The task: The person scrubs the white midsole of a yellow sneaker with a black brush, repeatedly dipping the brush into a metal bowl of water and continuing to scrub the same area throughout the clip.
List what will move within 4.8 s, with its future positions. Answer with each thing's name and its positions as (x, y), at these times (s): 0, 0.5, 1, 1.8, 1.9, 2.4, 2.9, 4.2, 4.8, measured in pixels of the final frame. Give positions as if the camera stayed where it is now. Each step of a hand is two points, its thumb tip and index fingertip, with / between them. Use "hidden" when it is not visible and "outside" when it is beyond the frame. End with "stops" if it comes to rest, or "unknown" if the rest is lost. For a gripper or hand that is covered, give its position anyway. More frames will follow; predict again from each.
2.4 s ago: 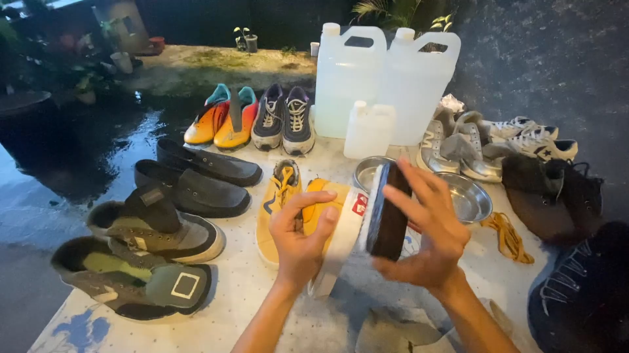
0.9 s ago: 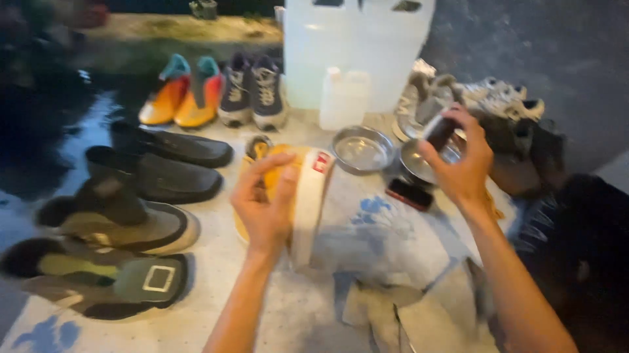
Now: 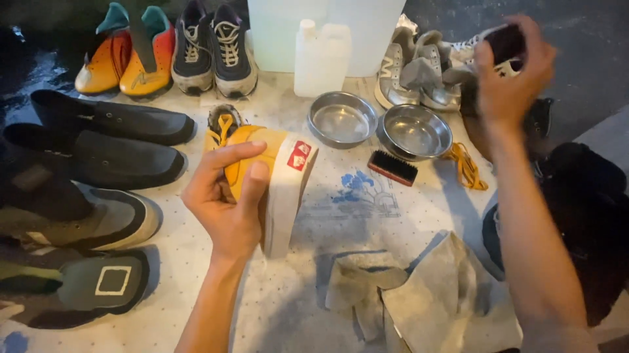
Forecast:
yellow sneaker with white midsole: (279, 184) (274, 187) (276, 188) (274, 189) (272, 189) (280, 192) (269, 199) (269, 198) (276, 194)
black brush with white bristles: (503, 45) (434, 106) (426, 104) (430, 106) (430, 106) (434, 87) (317, 170) (315, 168) (324, 136)
left hand: (258, 160)/(259, 148) (253, 158)/(252, 143) (254, 163)/(254, 144) (256, 163)/(259, 150) (256, 165)/(259, 150) (266, 167)/(268, 155) (264, 163)/(266, 148) (262, 150)/(273, 137) (268, 154)/(279, 137)
right hand: (480, 43)/(505, 22) (407, 112)/(426, 99) (426, 79)/(427, 94) (425, 103)/(426, 91) (426, 100)/(429, 92) (422, 88)/(435, 72) (289, 226)/(305, 141) (312, 219)/(312, 162) (322, 185)/(328, 113)

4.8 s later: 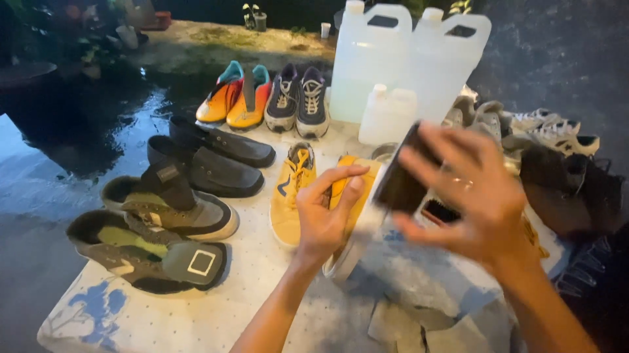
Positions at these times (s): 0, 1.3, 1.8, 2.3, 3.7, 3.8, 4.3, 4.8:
yellow sneaker with white midsole: (357, 211) (357, 219) (364, 222) (364, 236) (368, 236) (369, 234) (362, 235) (364, 227)
black brush with white bristles: (404, 171) (403, 188) (418, 181) (426, 200) (429, 200) (431, 191) (422, 185) (421, 202)
left hand: (358, 179)/(365, 169) (359, 188)/(366, 179) (359, 198)/(366, 189) (360, 231)/(359, 220) (354, 218)/(359, 212) (355, 220)/(360, 212) (347, 213)/(354, 206) (354, 206)/(361, 198)
right hand: (394, 210)/(413, 154) (387, 232)/(404, 177) (408, 222)/(428, 165) (416, 240)/(425, 183) (414, 238)/(437, 176) (413, 224)/(438, 167) (407, 217)/(432, 163) (397, 241)/(429, 181)

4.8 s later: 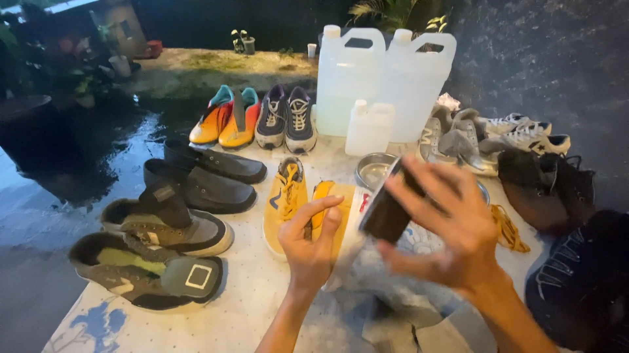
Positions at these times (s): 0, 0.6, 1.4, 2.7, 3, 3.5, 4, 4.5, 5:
yellow sneaker with white midsole: (344, 228) (347, 222) (347, 215) stops
black brush with white bristles: (390, 201) (393, 176) (393, 172) (397, 169) (395, 175) (396, 173) (395, 165) (403, 170) (399, 178)
left hand: (334, 209)/(340, 203) (344, 184)/(348, 176) (351, 170)/(358, 163) (359, 174)/(367, 165) (355, 172)/(364, 163) (350, 172)/(358, 165) (356, 173)/(363, 164) (353, 174)/(362, 167) (350, 177)/(361, 169)
right hand: (373, 238)/(394, 182) (373, 213)/(391, 162) (371, 209)/(389, 159) (382, 206)/(393, 152) (379, 210)/(394, 160) (377, 210)/(399, 162) (374, 202)/(387, 149) (378, 199)/(397, 156) (383, 215)/(404, 165)

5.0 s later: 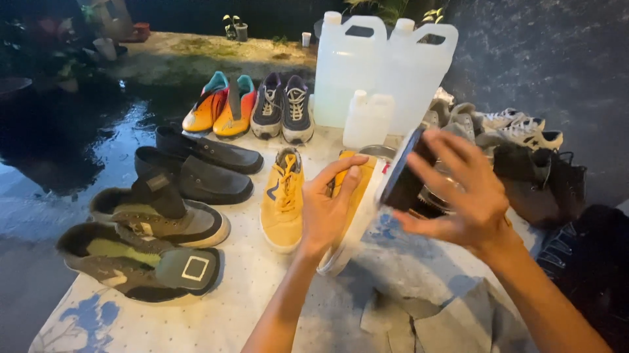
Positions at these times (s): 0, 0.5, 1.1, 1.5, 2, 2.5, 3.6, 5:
yellow sneaker with white midsole: (355, 210) (359, 212) (355, 211) (352, 210) (348, 212) (351, 217) (360, 220) (376, 223)
black brush with white bristles: (407, 171) (407, 165) (396, 189) (403, 172) (389, 191) (416, 164) (424, 177) (432, 172)
left hand: (356, 168)/(366, 161) (358, 169)/(367, 161) (363, 166)/(372, 159) (354, 160)/(362, 155) (356, 160)/(365, 155) (353, 168)/(361, 162) (365, 171)/(370, 162) (380, 176)/(385, 165)
right hand: (389, 208)/(414, 157) (398, 196)/(413, 146) (381, 228)/(398, 180) (380, 206)/(408, 159) (370, 227)/(387, 180) (416, 190)/(429, 146) (412, 203)/(428, 161) (414, 200)/(431, 159)

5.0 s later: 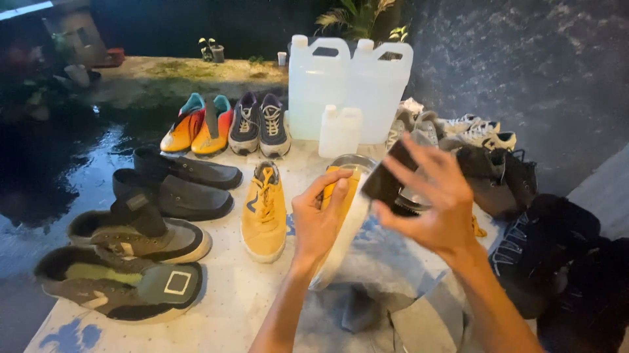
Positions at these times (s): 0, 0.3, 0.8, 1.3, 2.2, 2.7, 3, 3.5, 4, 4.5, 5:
yellow sneaker with white midsole: (344, 224) (352, 223) (349, 220) (356, 223) (344, 222) (332, 219) stops
black brush with white bristles: (387, 174) (391, 165) (387, 160) (391, 160) (384, 180) (374, 181) (378, 173) (378, 174) (377, 184) (391, 160) (382, 173)
left hand: (344, 180)/(349, 170) (352, 184)/(357, 175) (347, 180)/(353, 170) (353, 184)/(358, 171) (347, 179)/(353, 169) (335, 170)/(342, 161) (331, 167)/(339, 160) (331, 168)/(338, 157) (332, 168)/(338, 158) (335, 168)/(342, 158) (330, 168)/(337, 158)
right hand: (375, 200)/(384, 161) (380, 192)/(379, 155) (377, 192)/(378, 148) (387, 186)/(381, 150) (369, 211)/(376, 166) (363, 214)/(375, 170) (362, 202)/(379, 159) (368, 203)/(375, 160) (364, 216)/(374, 172) (378, 182)/(392, 147) (372, 196)/(381, 157)

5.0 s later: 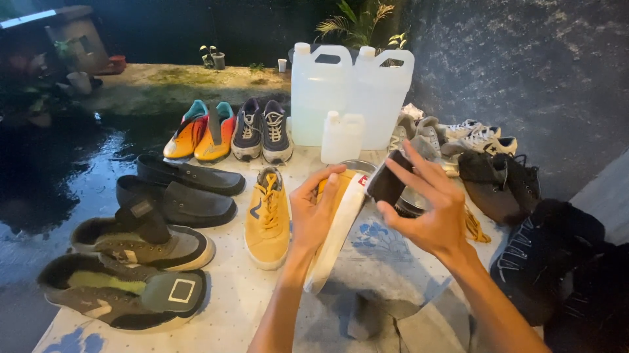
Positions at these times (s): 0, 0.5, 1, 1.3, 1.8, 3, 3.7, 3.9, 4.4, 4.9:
black brush with white bristles: (387, 179) (381, 186) (382, 184) (376, 193) (369, 190) (347, 227) (360, 199) (354, 213) (349, 215) (344, 229)
left hand: (335, 174)/(341, 164) (345, 173)/(350, 162) (351, 174)/(357, 162) (355, 174)/(358, 158) (345, 174)/(353, 154) (344, 176)/(351, 156) (339, 172)/(344, 152) (339, 172)/(346, 153) (335, 172)/(340, 152) (334, 174)/(341, 158)
right hand: (377, 202)/(386, 163) (368, 213)/(372, 174) (368, 208)/(369, 173) (365, 220)/(365, 187) (357, 214)/(362, 183) (335, 255)/(334, 223) (346, 222)/(354, 187) (343, 238)/(342, 207) (339, 242)/(338, 211) (335, 254)/(334, 220)

